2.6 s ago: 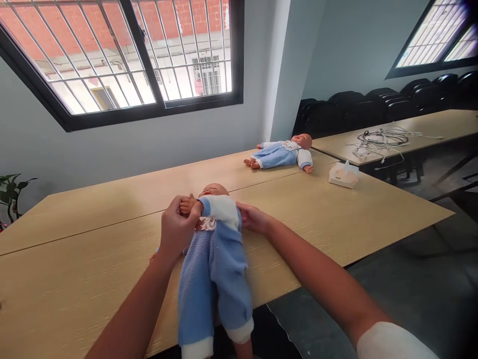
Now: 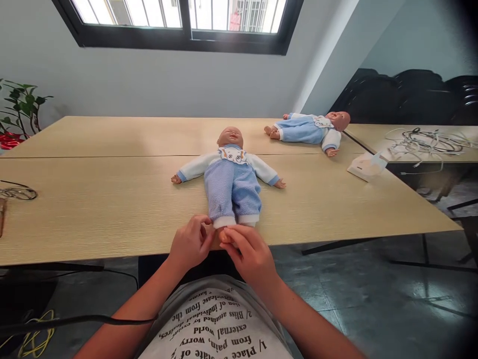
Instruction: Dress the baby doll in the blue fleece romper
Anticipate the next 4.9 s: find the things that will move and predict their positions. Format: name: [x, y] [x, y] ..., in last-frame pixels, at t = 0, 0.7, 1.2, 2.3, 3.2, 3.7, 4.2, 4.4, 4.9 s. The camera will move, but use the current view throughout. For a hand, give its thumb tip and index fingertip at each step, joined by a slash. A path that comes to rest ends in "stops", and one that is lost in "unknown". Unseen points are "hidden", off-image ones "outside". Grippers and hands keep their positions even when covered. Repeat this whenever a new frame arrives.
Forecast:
baby doll: [232, 177] [228, 180] [229, 180] [229, 181] [231, 185] [232, 190] [233, 187] [234, 185] [236, 184]
left hand: [212, 229]/[211, 225] [250, 258]/[255, 242] [251, 247]/[250, 246] unknown
right hand: [227, 240]/[222, 228] [259, 222]/[257, 215] [256, 236]/[255, 237] [247, 172]/[245, 169] [269, 177]/[267, 167] [245, 148]/[242, 159] [245, 151]/[243, 162] [246, 152]/[245, 163] [247, 154]/[246, 163]

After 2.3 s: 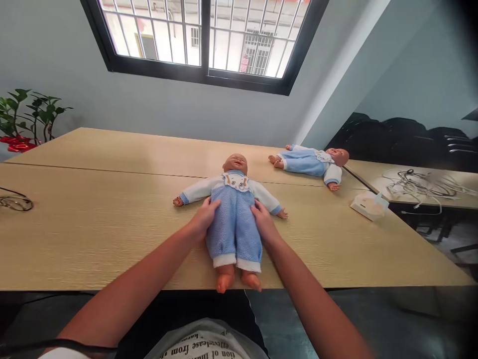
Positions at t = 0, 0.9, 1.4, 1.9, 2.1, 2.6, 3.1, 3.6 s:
right hand: [252, 203]/[250, 198] [273, 209]/[271, 197] [251, 177]/[247, 187] [251, 180]/[248, 190] [251, 181]/[249, 190] [252, 183]/[251, 191] stops

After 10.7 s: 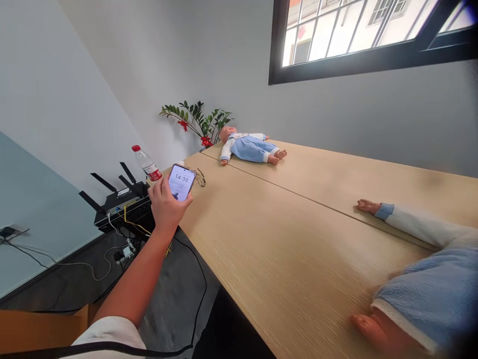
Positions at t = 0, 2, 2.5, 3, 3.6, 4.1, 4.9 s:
baby doll: [452, 294] outside outside outside outside outside outside
blue fleece romper: [442, 304] outside outside outside outside outside outside

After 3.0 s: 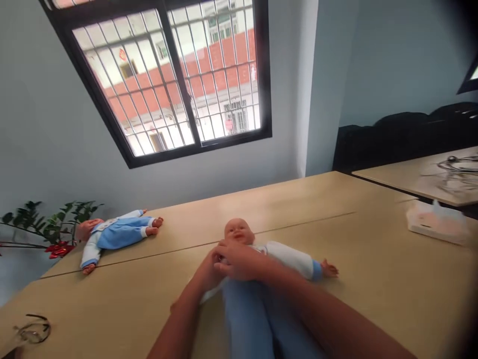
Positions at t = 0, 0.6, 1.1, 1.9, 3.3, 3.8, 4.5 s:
baby doll: [250, 289] [250, 280] [253, 270] [251, 257] [255, 255] [253, 260] [240, 254]
blue fleece romper: [254, 311] [251, 291] [253, 277] [251, 267] [256, 271] [255, 282] [240, 272]
left hand: [232, 262]/[233, 249] [222, 260]/[219, 263] [220, 261]/[219, 268] [223, 265]/[228, 253] [220, 263]/[228, 258] [254, 232]/[265, 233] [242, 226]/[246, 227]
right hand: [217, 263]/[214, 259] [230, 250]/[224, 256] [241, 242]/[235, 244] [240, 223]/[236, 227] [268, 213]/[262, 216] unknown

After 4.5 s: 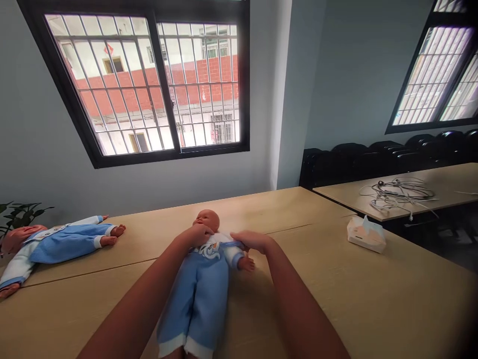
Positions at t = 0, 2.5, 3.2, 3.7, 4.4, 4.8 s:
baby doll: [205, 264] [172, 269] stops
blue fleece romper: [200, 284] hidden [202, 279] [157, 259] [144, 308] [175, 239]
left hand: [209, 235]/[214, 236] [220, 336]/[229, 332] [158, 270]/[166, 251] [141, 230]/[147, 211] [124, 309]/[143, 285] [135, 288]/[152, 266]

